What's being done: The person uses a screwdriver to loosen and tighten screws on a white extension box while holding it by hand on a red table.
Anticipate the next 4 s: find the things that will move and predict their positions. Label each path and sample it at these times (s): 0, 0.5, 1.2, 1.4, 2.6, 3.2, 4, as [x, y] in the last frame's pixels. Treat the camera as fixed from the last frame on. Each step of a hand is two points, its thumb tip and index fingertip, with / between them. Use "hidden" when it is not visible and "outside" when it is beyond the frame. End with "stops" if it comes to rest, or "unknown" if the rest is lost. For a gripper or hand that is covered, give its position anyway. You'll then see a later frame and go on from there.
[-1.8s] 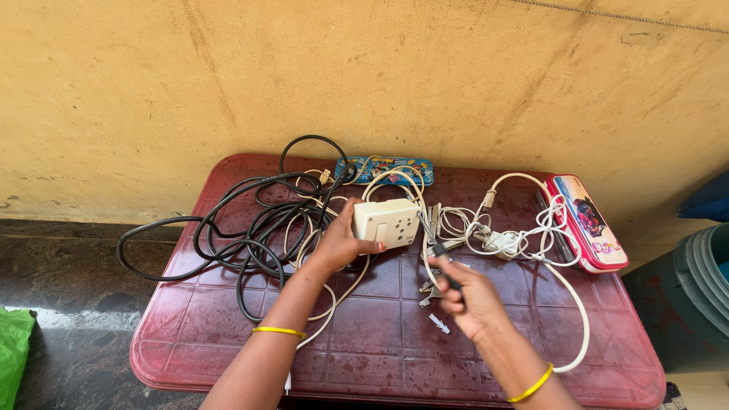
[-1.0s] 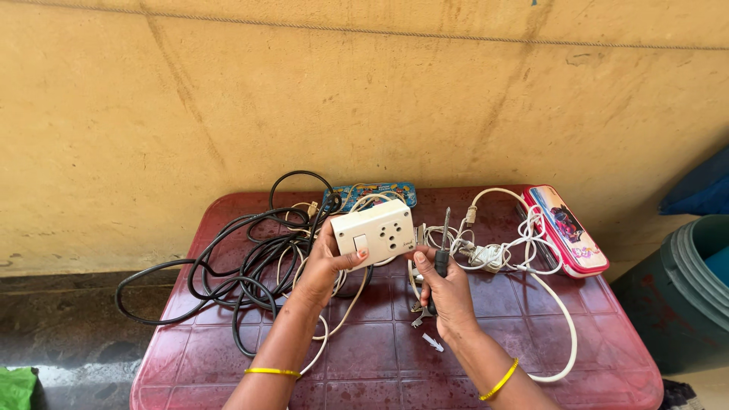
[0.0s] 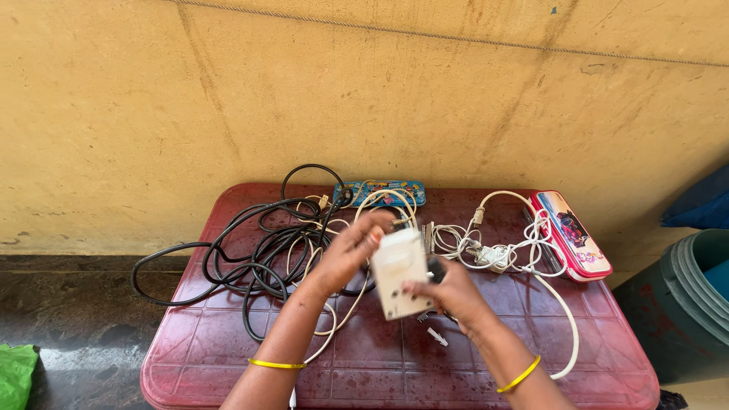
white extension box: [402, 273] [447, 235] [379, 236] [377, 245] [382, 252] stops
black-handled screwdriver: [435, 266] [471, 258] [450, 254] [447, 251] [442, 258] [441, 257] [446, 248]
left hand: [381, 234]/[389, 220] [420, 267]/[416, 251] [371, 248]/[355, 235] [366, 254]/[355, 241] [373, 265]/[361, 246] stops
right hand: [408, 287]/[414, 272] [464, 240]/[454, 248] [436, 269]/[443, 243] [443, 276]/[450, 238] [443, 269]/[444, 256] [441, 270]/[443, 259] [456, 261]/[465, 252]

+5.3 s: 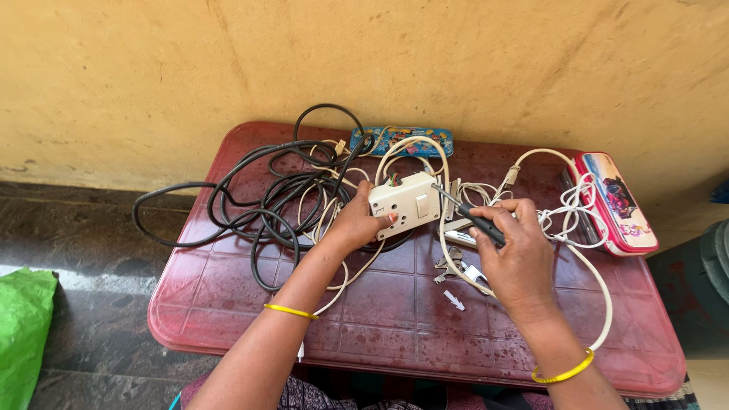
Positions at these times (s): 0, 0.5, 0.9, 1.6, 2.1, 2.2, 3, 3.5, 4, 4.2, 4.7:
black-handled screwdriver: [469, 214] [471, 214] [470, 215] [484, 215] [478, 219] [477, 223] [477, 215] [475, 219] [477, 211] [476, 215] [482, 210]
right hand: [473, 233]/[477, 213] [475, 232]/[475, 212] [472, 227]/[479, 213] [495, 233]/[502, 215] [501, 224]/[496, 233] [499, 224]/[488, 226] [492, 225]/[498, 218] [498, 218]/[492, 225] [489, 227]/[498, 215] [486, 223]/[498, 221] [511, 213]/[498, 210]

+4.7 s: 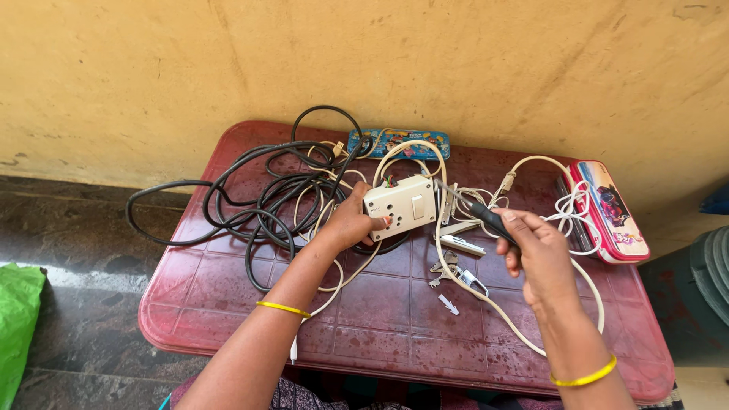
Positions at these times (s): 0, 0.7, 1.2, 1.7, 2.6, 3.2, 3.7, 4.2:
black-handled screwdriver: [480, 213] [469, 208] [468, 208] [477, 212] [468, 214] [463, 223] [465, 217] [463, 215]
right hand: [509, 217]/[496, 214] [479, 225]/[483, 204] [473, 225]/[479, 206] [491, 228]/[498, 211] [475, 232]/[486, 219] [484, 220]/[472, 223] [472, 237]/[470, 209] [472, 237]/[465, 211]

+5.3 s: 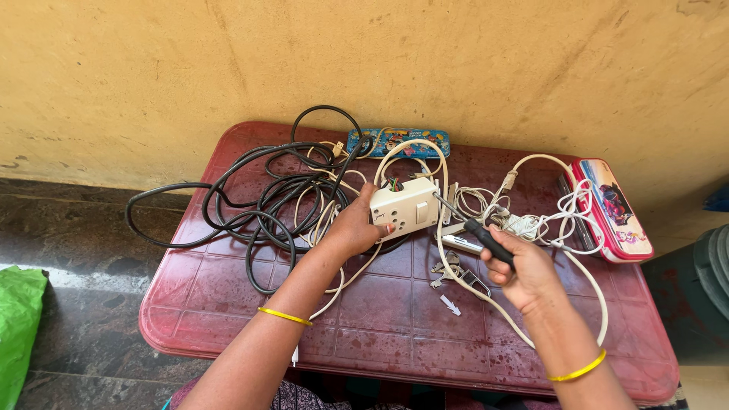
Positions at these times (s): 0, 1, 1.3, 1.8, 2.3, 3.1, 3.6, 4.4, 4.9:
black-handled screwdriver: [475, 230] [478, 220] [471, 223] [472, 214] [470, 224] [475, 218] [471, 214] [458, 219] [416, 246]
right hand: [497, 229]/[484, 230] [493, 221]/[493, 221] [495, 225]/[487, 222] [483, 229]/[492, 217] [495, 228]/[487, 226] [498, 221]/[494, 223] [483, 234]/[489, 220] [469, 235]/[466, 218] [419, 263]/[419, 236]

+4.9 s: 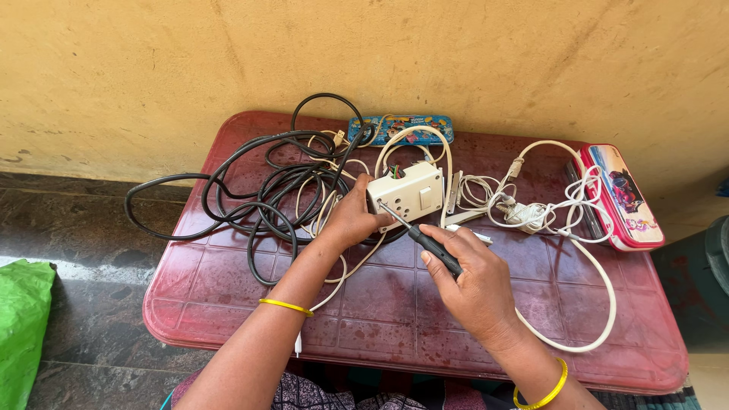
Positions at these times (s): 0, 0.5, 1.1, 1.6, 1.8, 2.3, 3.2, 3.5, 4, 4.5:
black-handled screwdriver: [420, 237] [413, 237] [413, 243] [409, 237] [405, 240] [414, 245] [423, 230] [420, 235] [425, 228] [419, 219]
right hand: [423, 254]/[423, 227] [416, 257]/[417, 227] [427, 245]/[413, 240] [425, 263]/[415, 238] [411, 267]/[400, 242] [424, 245]/[415, 235] [431, 244]/[432, 227] [447, 236]/[432, 237] [443, 243]/[440, 224] [437, 241]/[430, 219]

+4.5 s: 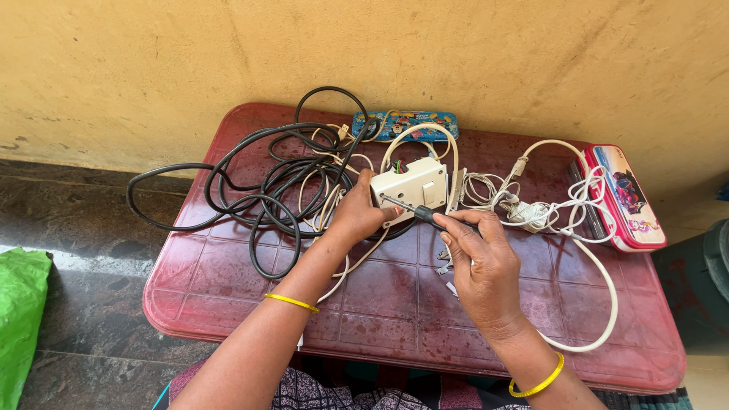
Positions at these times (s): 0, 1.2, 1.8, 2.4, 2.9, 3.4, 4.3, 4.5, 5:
black-handled screwdriver: [426, 214] [413, 231] [422, 222] [414, 231] [432, 220] [417, 223] [428, 217] [424, 216] [420, 218]
right hand: [444, 236]/[438, 214] [420, 249]/[416, 232] [436, 250]/[430, 226] [428, 242]/[422, 230] [444, 241]/[453, 224] [427, 249]/[428, 235] [447, 240]/[447, 223] [443, 240]/[438, 217] [439, 244]/[434, 221]

